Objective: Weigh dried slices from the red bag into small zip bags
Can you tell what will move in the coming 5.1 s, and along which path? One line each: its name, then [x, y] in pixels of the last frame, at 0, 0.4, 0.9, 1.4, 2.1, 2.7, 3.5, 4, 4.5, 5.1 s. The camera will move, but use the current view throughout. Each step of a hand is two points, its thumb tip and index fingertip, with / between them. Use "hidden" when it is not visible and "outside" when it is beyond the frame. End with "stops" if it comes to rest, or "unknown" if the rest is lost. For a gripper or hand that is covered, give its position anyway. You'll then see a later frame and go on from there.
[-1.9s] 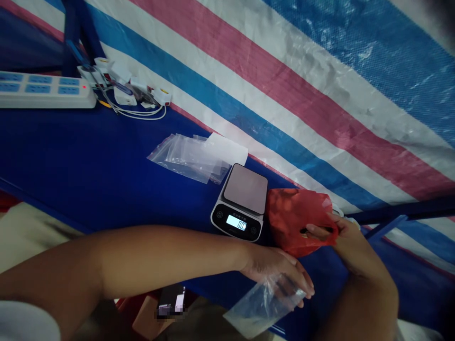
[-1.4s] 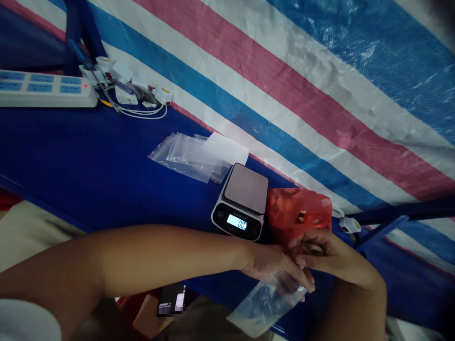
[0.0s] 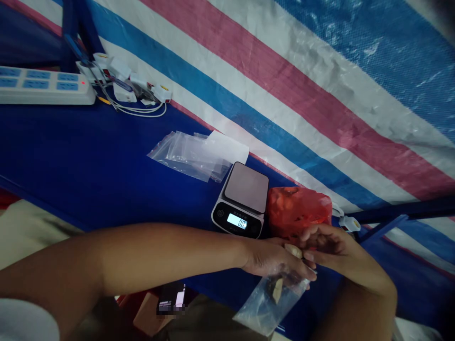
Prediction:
clear zip bag: [270, 301] [270, 300] [268, 299] [290, 242] [270, 180] [262, 174] [256, 189] stops
red plastic bag: [299, 210] [299, 210] [299, 210] [299, 210] [299, 210] [299, 210] [299, 210] [299, 210] [308, 224] [320, 242]
handful of dried slices: [290, 260] [281, 285] [268, 302] [276, 259] [249, 161] [242, 160] [245, 184] stops
left hand: [323, 288]/[314, 274] [321, 288]/[313, 276] [312, 285]/[312, 277] [315, 257]/[313, 256] [266, 172]/[258, 175] [257, 167]/[250, 171] [224, 152]/[213, 157] [229, 156]/[211, 165] [218, 148]/[209, 164] [224, 146]/[214, 165]
right hand: [304, 255]/[302, 246] [304, 259]/[303, 257] [306, 280]/[292, 255] [325, 217]/[324, 209] [305, 202]/[305, 187] [317, 195]/[313, 192] [322, 234]/[323, 246] [342, 222]/[337, 217] unknown

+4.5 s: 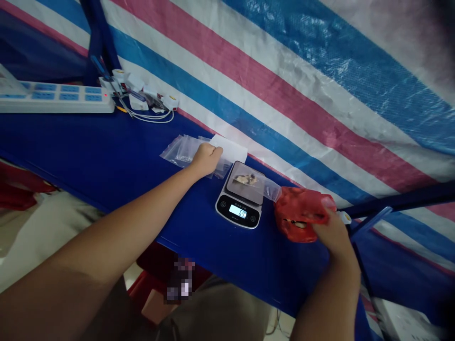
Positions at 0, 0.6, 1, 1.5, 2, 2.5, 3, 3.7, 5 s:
red plastic bag: [301, 213] [300, 214] [291, 213] stops
dark-edged dried slice: hidden hidden hidden [322, 195] [292, 195] [257, 188] stops
pale dried slice: hidden hidden hidden hidden hidden hidden hidden [288, 216] [313, 209]
left hand: [220, 148]/[213, 161] [226, 146]/[217, 163] [227, 149]/[217, 159] [228, 151]/[217, 160] [234, 158]/[226, 161] [239, 171]/[237, 169] [230, 153]/[227, 156] stops

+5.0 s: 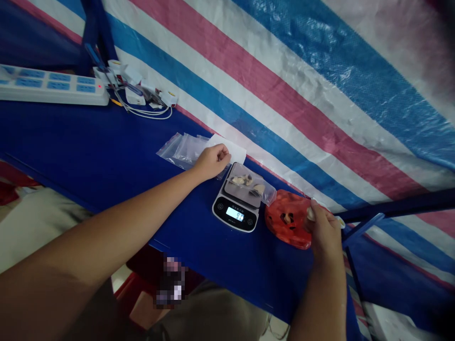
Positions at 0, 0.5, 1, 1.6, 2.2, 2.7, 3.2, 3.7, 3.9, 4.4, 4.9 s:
pale dried slice: [311, 214] [307, 207] [302, 205] [287, 202] [261, 190] stops
left hand: [229, 157]/[226, 159] [229, 157]/[226, 159] [230, 157]/[226, 159] [231, 158]/[228, 160] [234, 159]/[230, 162] [228, 149]/[219, 150] [228, 152]/[211, 159] [230, 152]/[219, 158] [235, 158]/[231, 159] [240, 163]/[243, 150] [239, 164]/[240, 152]
right hand: [311, 200]/[313, 219] [315, 196]/[308, 214] [306, 197]/[300, 211] [292, 201]/[294, 201] [279, 198]/[280, 199] [298, 196]/[304, 213] [299, 198]/[311, 220] [291, 198]/[287, 203] [285, 202]/[281, 200] [304, 211]/[298, 220] unknown

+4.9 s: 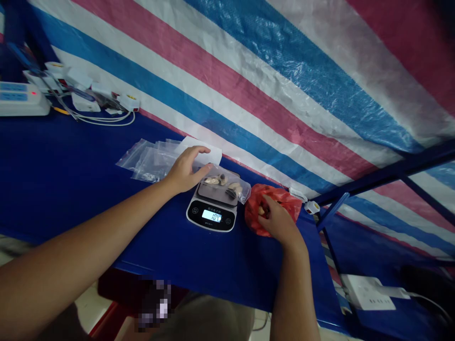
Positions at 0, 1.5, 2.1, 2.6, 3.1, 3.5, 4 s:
left hand: [210, 165]/[210, 153] [206, 160]/[205, 155] [204, 158]/[204, 154] stops

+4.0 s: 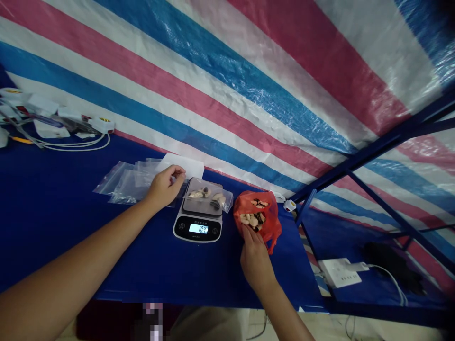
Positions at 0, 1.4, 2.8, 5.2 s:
red plastic bag: [257, 218] [258, 221] [273, 231] [263, 223]
left hand: [184, 175]/[184, 174] [182, 174]/[183, 175] [237, 226]/[255, 211] [175, 165]/[177, 168]
right hand: [250, 247]/[240, 224] [266, 235]/[266, 217] [247, 237]/[247, 229] [234, 198]/[233, 200]

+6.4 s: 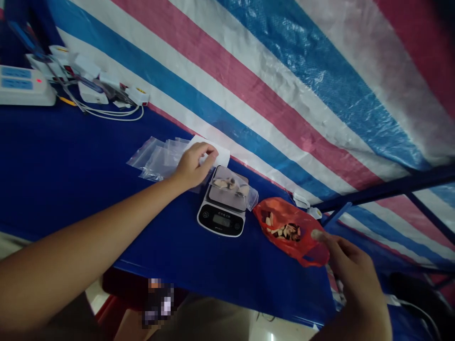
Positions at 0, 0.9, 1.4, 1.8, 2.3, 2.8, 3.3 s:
small dried slice: hidden [265, 205] [261, 203] [240, 196] stops
left hand: [216, 154]/[218, 158] [213, 154]/[214, 160] [220, 165]/[218, 168] [222, 168]/[218, 172] [211, 150]/[198, 159] [204, 147]/[187, 156] [207, 149]/[203, 143]
right hand: [320, 237]/[318, 241] [264, 199]/[265, 195] [262, 198]/[266, 196] [265, 193]/[265, 196] [275, 191]/[287, 211] [265, 190]/[274, 207] [267, 189]/[267, 200]

